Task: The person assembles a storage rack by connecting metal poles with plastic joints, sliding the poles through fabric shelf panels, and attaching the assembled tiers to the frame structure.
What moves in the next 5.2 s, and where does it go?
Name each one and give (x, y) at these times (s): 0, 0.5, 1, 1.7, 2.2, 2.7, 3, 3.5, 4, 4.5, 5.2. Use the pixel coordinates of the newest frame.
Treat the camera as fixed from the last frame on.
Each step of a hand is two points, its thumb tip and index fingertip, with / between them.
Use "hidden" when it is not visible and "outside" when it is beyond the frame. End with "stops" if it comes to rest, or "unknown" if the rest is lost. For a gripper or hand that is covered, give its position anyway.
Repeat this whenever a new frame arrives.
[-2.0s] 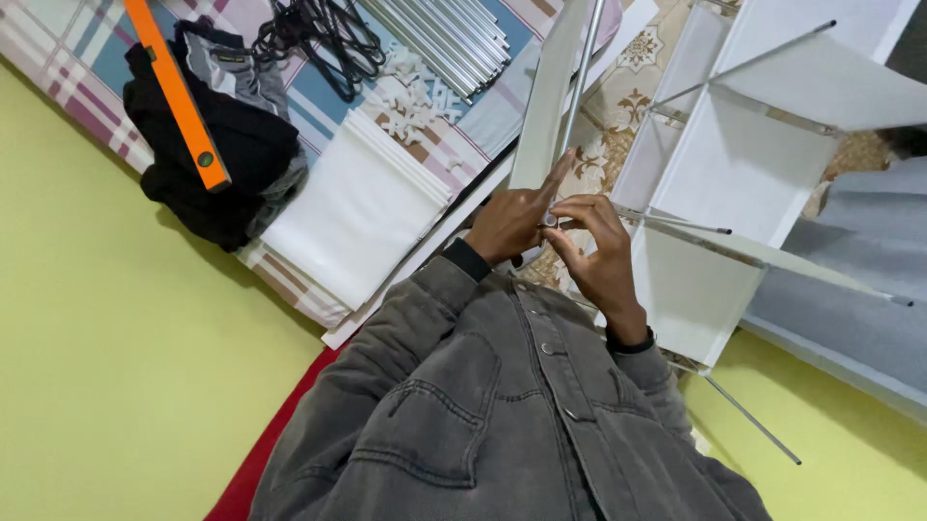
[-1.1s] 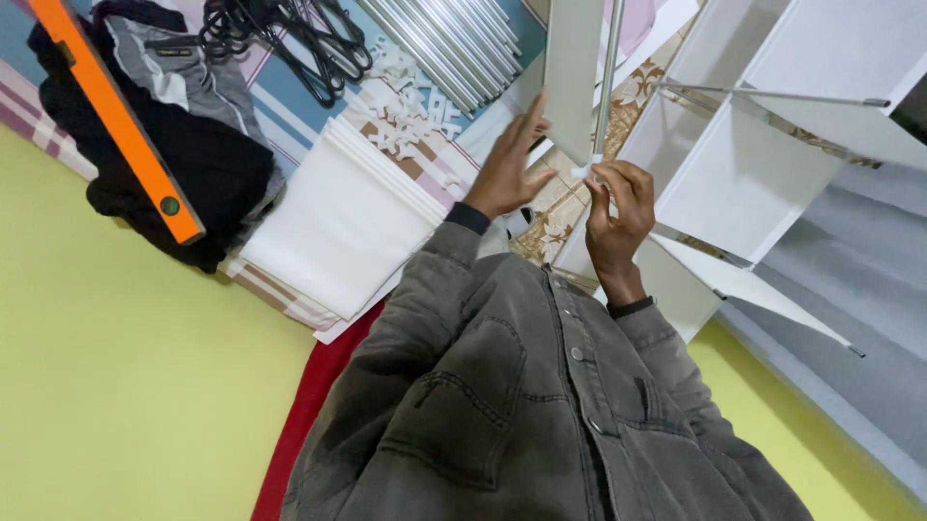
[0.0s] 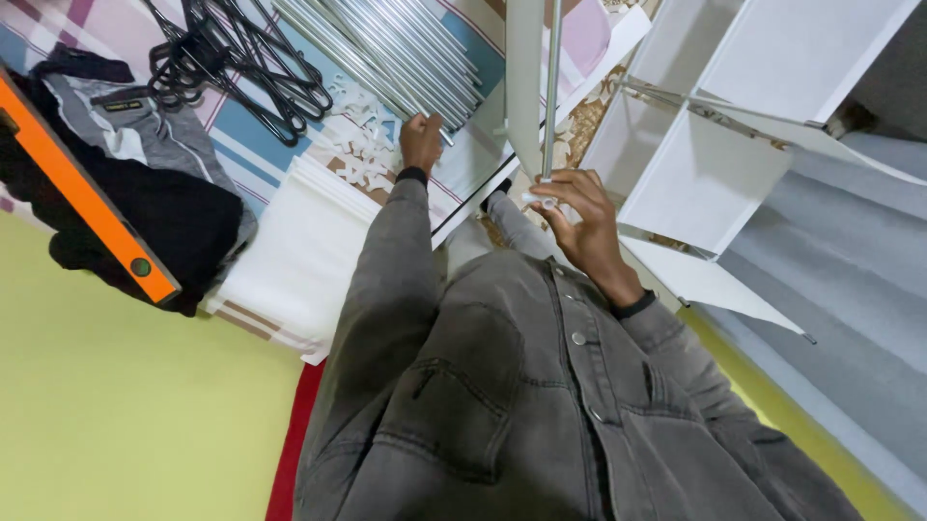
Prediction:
white fabric shelf panel with pole frame: (530, 80) (536, 80) (543, 62) (545, 71) (549, 90) (557, 93) (548, 95) (547, 108) (623, 160) (742, 190) (612, 275)
silver metal pole: (362, 80) (286, 127) (412, 172) (503, 188) (544, 222) (634, 345) (658, 347) (667, 351) (665, 322) (679, 369) (541, 356)
left hand: (439, 113)/(433, 133) (476, 209)/(482, 197) (532, 227)/(533, 212) (530, 221)/(535, 205) (535, 216)/(544, 202) (556, 221)/(565, 203) (553, 224)/(570, 200) (558, 227)/(575, 204) (592, 299)/(612, 255) (699, 426)/(744, 447) (554, 356)/(553, 346)
right hand: (534, 209)/(537, 188) (525, 206)/(518, 189) (516, 208)/(524, 193) (520, 203)/(523, 188) (536, 209)/(544, 168) (594, 340)/(588, 318) (612, 330)/(607, 317) (615, 326)/(614, 313) (628, 313)/(624, 297) (617, 324)/(627, 314) (629, 255)/(666, 226)

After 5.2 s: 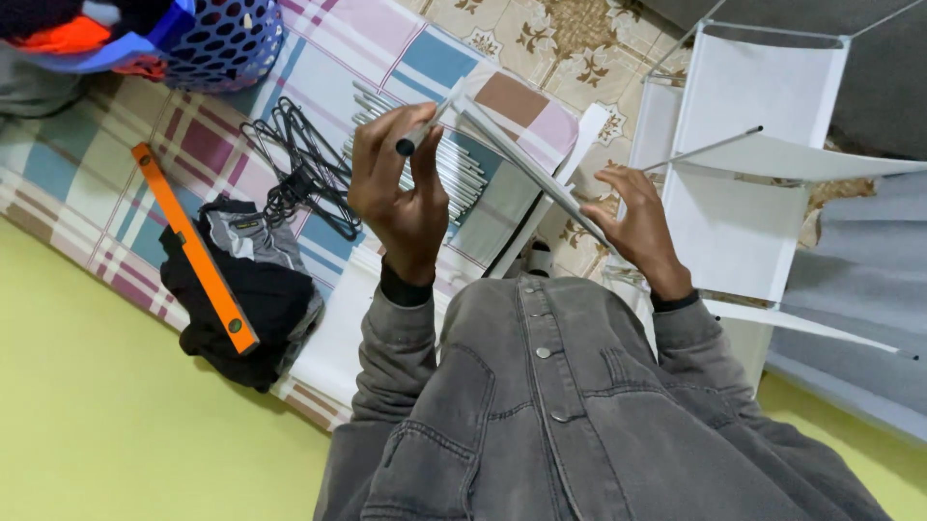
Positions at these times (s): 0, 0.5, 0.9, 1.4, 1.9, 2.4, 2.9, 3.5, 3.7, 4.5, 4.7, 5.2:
white fabric shelf panel with pole frame: (529, 171) (509, 178) (507, 160) (520, 153) (499, 151) (491, 130) (501, 124) (508, 105) (510, 113) (495, 108) (501, 105) (527, 82)
silver metal pole: (427, 127) (465, 96) (477, 41) hidden hidden hidden hidden outside hidden hidden hidden outside
silver metal pole: hidden hidden hidden hidden hidden hidden (407, 187) (409, 179) (405, 156) (437, 154) (449, 190) (425, 214)
left hand: (435, 127)/(429, 115) (473, 107)/(466, 80) (452, 161)/(417, 122) (464, 253)/(464, 249) (460, 218)/(453, 223) (451, 201)/(448, 215) (454, 197)/(452, 213) (451, 213)/(455, 217) (463, 213)/(467, 214) (508, 209)/(509, 201) (514, 215)/(517, 204) (525, 221)/(529, 208)
right hand: (582, 209)/(598, 175) (538, 263)/(558, 259) (546, 232)/(549, 249) (549, 195)/(554, 217) (530, 191)/(523, 198) (525, 187)/(520, 205) (531, 184)/(526, 201) (527, 173)/(522, 193) (527, 171)/(519, 190) (503, 158)/(496, 173) (507, 159)/(499, 176) (525, 172)/(526, 167)

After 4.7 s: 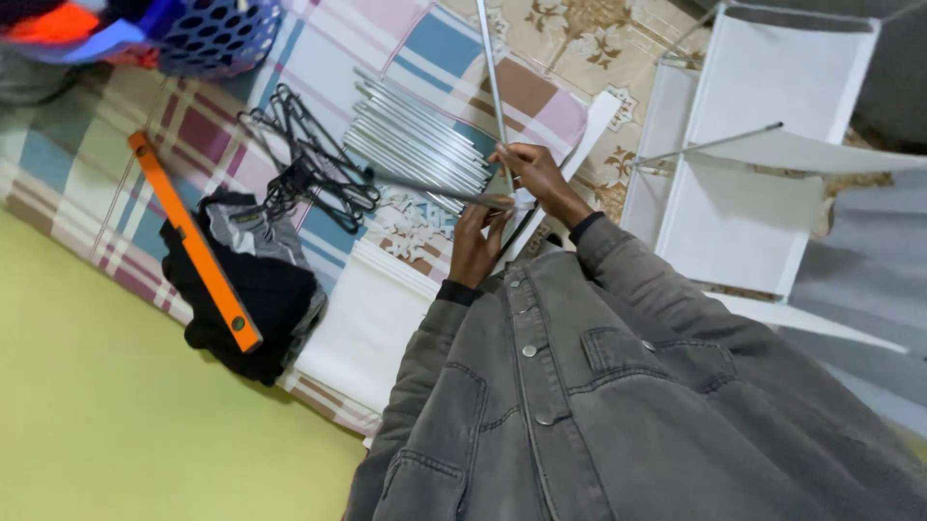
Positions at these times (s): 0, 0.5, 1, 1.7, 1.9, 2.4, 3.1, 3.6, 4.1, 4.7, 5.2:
white fabric shelf panel with pole frame: (492, 87) (519, 60) (528, 84) (456, 126) (469, 129) (473, 119) (456, 118) (425, 126) (413, 137) (381, 129) (386, 110)
silver metal pole: (435, 188) (407, 217) (569, 248) (569, 246) (606, 237) (616, 221) (538, 207) (544, 194) (515, 189) (489, 164) (489, 133)
left hand: (507, 212)/(509, 200) (519, 218)/(524, 203) (551, 243)/(550, 216) (539, 217)/(529, 173) (548, 205)/(548, 162) (534, 201)/(541, 178) (517, 204)/(523, 183) (503, 205)/(484, 171) (482, 240)/(475, 232) (449, 224)/(449, 225) (418, 216)/(409, 225)
right hand: (501, 148)/(493, 166) (519, 163)/(522, 156) (587, 264)/(588, 209) (550, 248)/(553, 234) (616, 268)/(618, 246) (633, 236)/(625, 220) (531, 217)/(530, 206) (535, 201)/(531, 187) (487, 203)/(491, 193) (446, 177)/(459, 174) (468, 141)/(476, 135)

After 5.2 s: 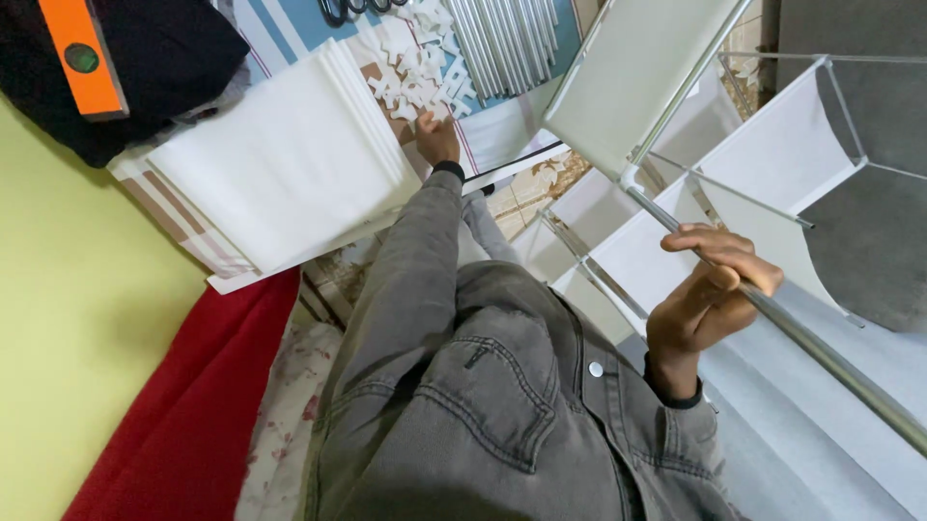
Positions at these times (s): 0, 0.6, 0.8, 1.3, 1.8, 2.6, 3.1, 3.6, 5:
white fabric shelf panel with pole frame: (645, 72) (675, 77) (680, 96) (745, 150) (791, 220) (823, 223) outside (913, 308) (641, 203)
silver metal pole: (760, 301) (771, 306) (785, 322) (780, 387) (753, 401) (767, 363) (831, 436) (758, 414) (614, 296)
white plastic joint connector: hidden hidden hidden (438, 167) (468, 191) (511, 205) (687, 310) (617, 293) hidden
left hand: (450, 101)/(430, 99) (437, 98)/(411, 83) (430, 98)/(409, 98) (446, 148)/(443, 137) (485, 168)/(479, 167) (506, 188)/(517, 187) (686, 311)/(710, 277) (619, 268)/(623, 282) (408, 193)/(418, 179)
right hand: (729, 282)/(720, 252) (741, 286)/(732, 256) (749, 302)/(740, 267) (722, 336)/(710, 308) (706, 365)/(687, 335) (727, 342)/(699, 311) (802, 438)/(773, 374) (715, 387)/(708, 356) (576, 297)/(564, 292)

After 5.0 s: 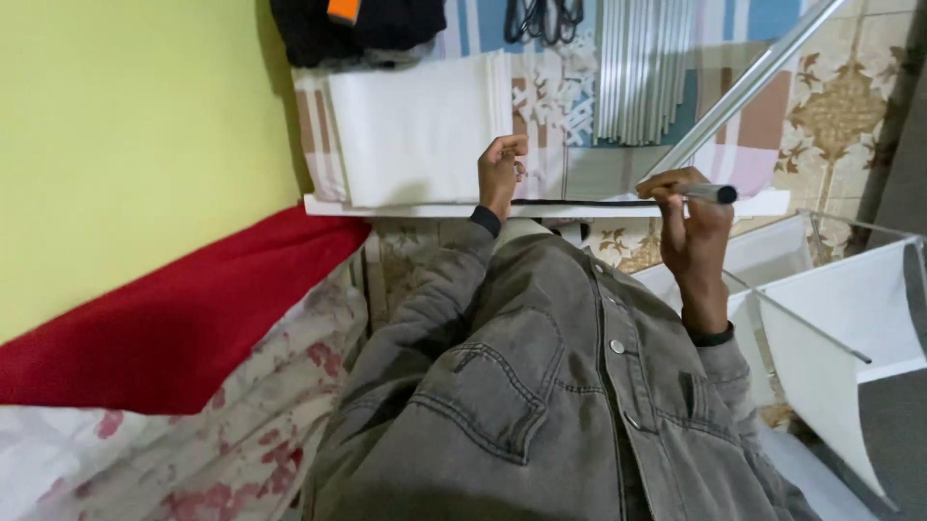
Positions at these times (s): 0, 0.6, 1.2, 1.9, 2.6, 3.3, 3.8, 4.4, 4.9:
white fabric shelf panel with pole frame: (739, 94) (701, 5) outside (895, 73) (868, 80) (914, 125) (888, 102) outside outside
silver metal pole: (695, 191) (731, 143) (784, 183) (798, 250) (733, 260) (717, 266) (733, 257) (798, 295) (769, 215)
white fabric shelf sheet: (417, 130) (417, 130) (412, 128) outside (804, 38) outside (764, 42) outside outside
left hand: (511, 149)/(523, 141) (504, 145)/(479, 141) (500, 143)/(495, 141) (684, 76)/(674, 79) (758, 114)/(745, 110) (754, 202)/(721, 185) (733, 157)/(708, 155) (775, 65)/(749, 86) (896, 84)/(861, 101)
right hand: (661, 182)/(648, 191) (664, 115)/(654, 124) (722, 131)/(703, 130) (785, 188)/(773, 177) (684, 200)/(723, 178) (720, 213)/(737, 198) (713, 208)/(733, 185) (793, 294)/(827, 227) (776, 245)/(709, 219)

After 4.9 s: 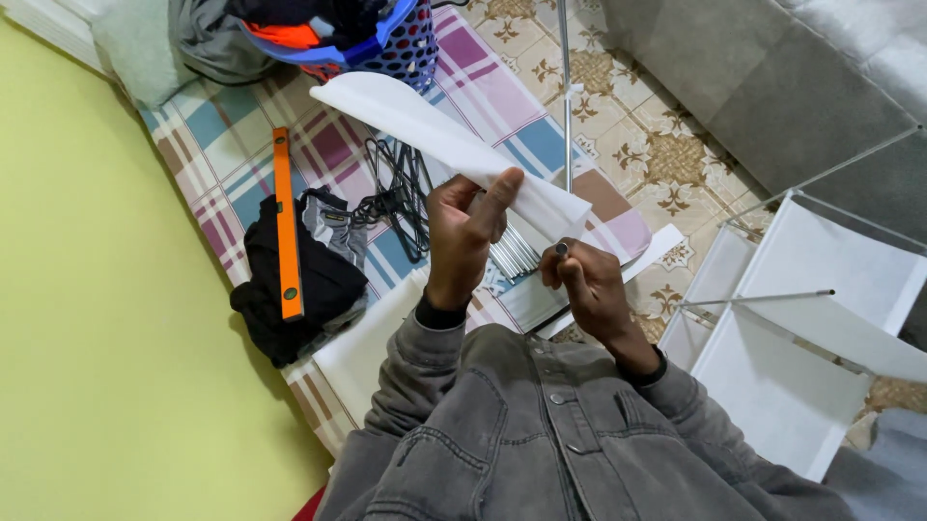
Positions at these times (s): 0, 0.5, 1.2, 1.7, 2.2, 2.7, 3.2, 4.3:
white fabric shelf panel with pole frame: (569, 145) (572, 137) (631, 164) (726, 160) (750, 177) (716, 165) (682, 172) (689, 149)
silver metal pole: (563, 41) (568, 48) (504, 60) (714, 72) (744, 61) (716, 48) (688, 79) (709, 92)
silver metal pole: (562, 252) hidden hidden (674, 276) hidden hidden hidden hidden
white fabric shelf sheet: (449, 145) (445, 179) (621, 215) (675, 236) (694, 260) (683, 269) (742, 305) (755, 314)
left hand: (511, 178)/(518, 188) (537, 207)/(523, 194) (637, 245)/(623, 231) (664, 279)/(657, 263) (697, 315)/(691, 296) (603, 293)/(608, 254) (583, 250)/(568, 200) (596, 111)/(587, 111)
right hand: (568, 262)/(549, 275) (562, 257)/(546, 267) (599, 266)/(591, 252) (654, 288)/(692, 254) (684, 297)/(751, 280) (775, 302)/(796, 279) (816, 335)/(834, 318) outside

